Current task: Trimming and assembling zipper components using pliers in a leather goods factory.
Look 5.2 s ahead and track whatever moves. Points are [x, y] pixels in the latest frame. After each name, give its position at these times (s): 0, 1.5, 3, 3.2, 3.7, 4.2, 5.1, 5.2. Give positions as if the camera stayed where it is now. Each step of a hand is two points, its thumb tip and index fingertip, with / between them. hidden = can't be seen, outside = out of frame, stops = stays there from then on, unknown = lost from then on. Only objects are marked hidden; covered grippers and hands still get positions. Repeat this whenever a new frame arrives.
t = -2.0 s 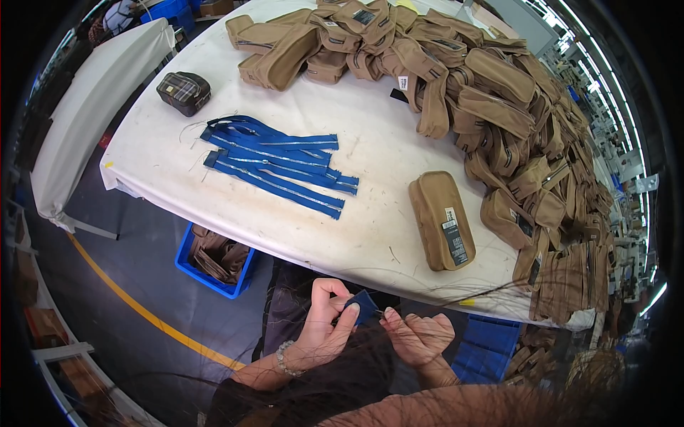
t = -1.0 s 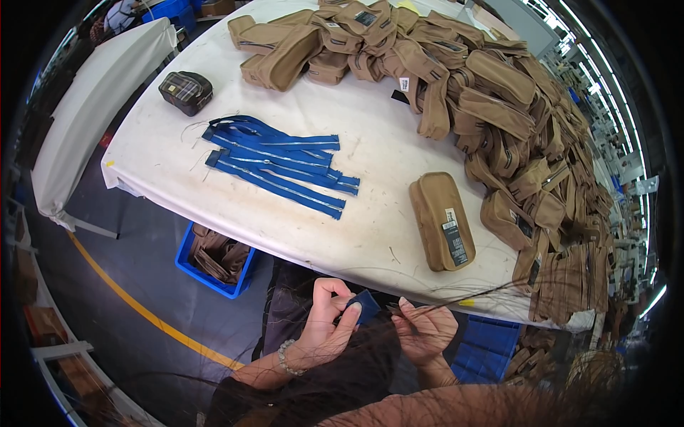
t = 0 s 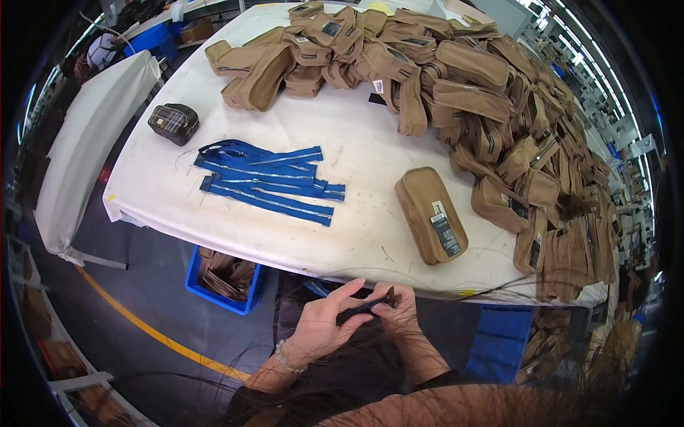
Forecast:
blue zipper with dark end tab: [361, 310] [372, 315] [379, 311] [382, 312] [373, 304] [366, 301] [376, 256] [382, 249]
metal thread snips: [390, 297] [388, 287] hidden hidden [388, 293] [367, 276] [406, 252] [412, 248]
left hand: [363, 314]/[357, 279] [352, 328]/[347, 327] [348, 344]/[344, 317] [368, 330]/[376, 310] [361, 292]/[359, 288] [355, 280]/[350, 277] [354, 251]/[360, 240] [363, 270]/[369, 261]
right hand: [368, 306]/[365, 295] [376, 289]/[366, 298] [385, 314]/[379, 298] [385, 316]/[379, 300] [380, 297]/[362, 297] [374, 276]/[350, 292] [387, 259]/[390, 257] [394, 254]/[396, 250]

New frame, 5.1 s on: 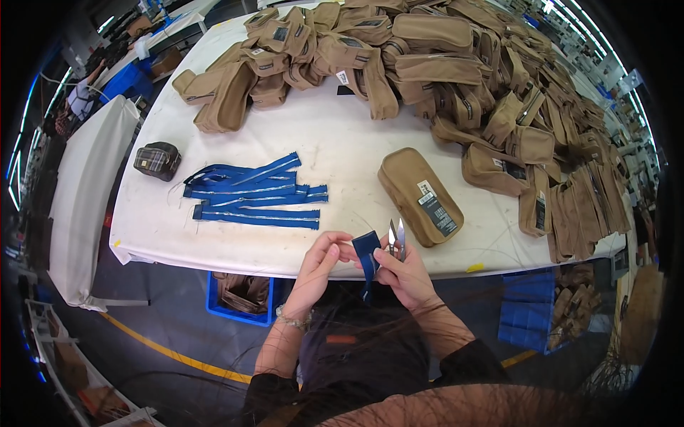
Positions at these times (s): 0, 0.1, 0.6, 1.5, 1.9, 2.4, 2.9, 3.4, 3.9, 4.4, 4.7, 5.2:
blue zipper with dark end tab: [367, 251] [372, 242] [372, 252] [366, 269] [372, 278] [375, 278] [381, 277] [390, 278] [381, 284] [385, 292] [386, 297] [389, 298]
metal thread snips: [397, 241] [401, 236] [399, 240] [392, 267] [401, 264] [406, 267] [409, 267] [404, 297] [399, 326] [402, 336] [406, 339] hidden
left hand: [344, 250]/[350, 238] [358, 267]/[364, 256] [355, 263]/[356, 238] [358, 264]/[358, 249] [361, 262]/[362, 251] [364, 266]/[363, 257] [367, 261]/[364, 259] [367, 270]/[360, 273] [365, 287]/[357, 286] [370, 302]/[365, 296] [376, 307]/[370, 303] [386, 310]/[381, 308]
right hand: [378, 252]/[381, 249] [382, 246]/[385, 242] [383, 248]/[382, 245] [374, 275]/[368, 266] [387, 270]/[379, 281] [392, 270]/[384, 283] [378, 278]/[382, 276] [381, 278]/[389, 268] [388, 302]/[382, 288] [391, 309]/[386, 297] [391, 314]/[388, 303] [386, 305]/[393, 296]

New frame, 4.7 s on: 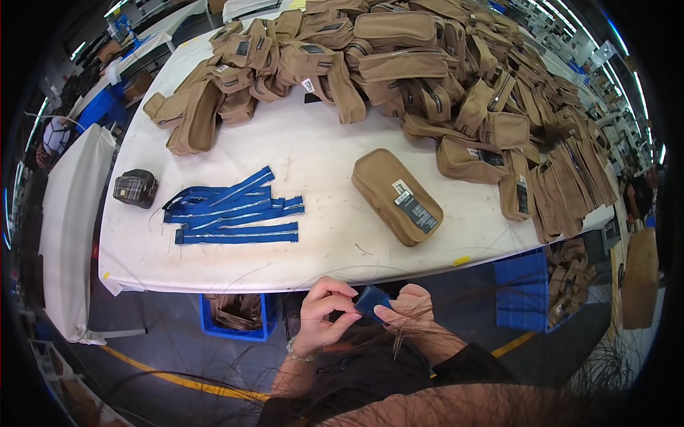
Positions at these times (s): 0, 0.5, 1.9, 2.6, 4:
blue zipper with dark end tab: [372, 302] [375, 303] [370, 290] [352, 291] [351, 306]
metal thread snips: [398, 342] hidden [389, 313] [405, 295] [360, 305]
left hand: [363, 314]/[356, 310] [373, 316]/[367, 314] [367, 301]/[367, 289] [342, 295]/[344, 301] [349, 310]/[348, 307]
right hand: [380, 318]/[374, 308] [374, 310]/[379, 300] [362, 305]/[379, 296] [389, 310]/[394, 279] [370, 310]/[365, 291]

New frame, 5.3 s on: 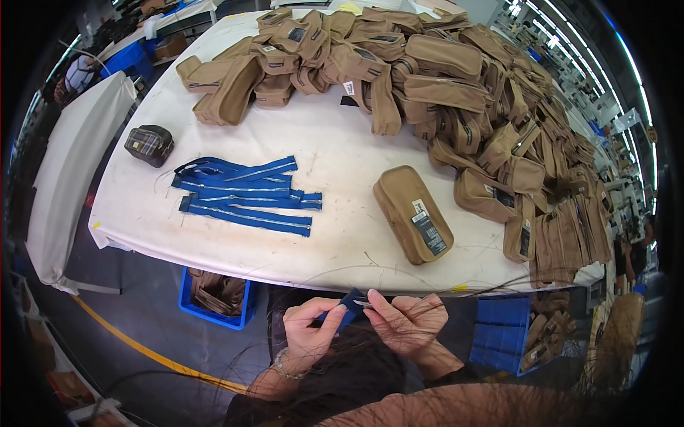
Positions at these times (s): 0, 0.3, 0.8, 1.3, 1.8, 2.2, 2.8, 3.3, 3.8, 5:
left hand: [344, 307]/[344, 302] [343, 310]/[343, 304] [340, 308]/[336, 315] [340, 308]/[336, 318] [339, 309]/[333, 318] [337, 310]/[332, 317] [339, 310]/[336, 319] [344, 311]/[342, 310] [349, 313]/[347, 316] [350, 313]/[348, 314]
right hand: [374, 311]/[375, 294] [372, 309]/[373, 292] [370, 307]/[372, 291] [372, 307]/[370, 294] [372, 309]/[372, 294] [373, 308]/[375, 293] [373, 307]/[377, 290] [375, 306]/[376, 292] [391, 307]/[377, 294] [382, 306]/[380, 292]

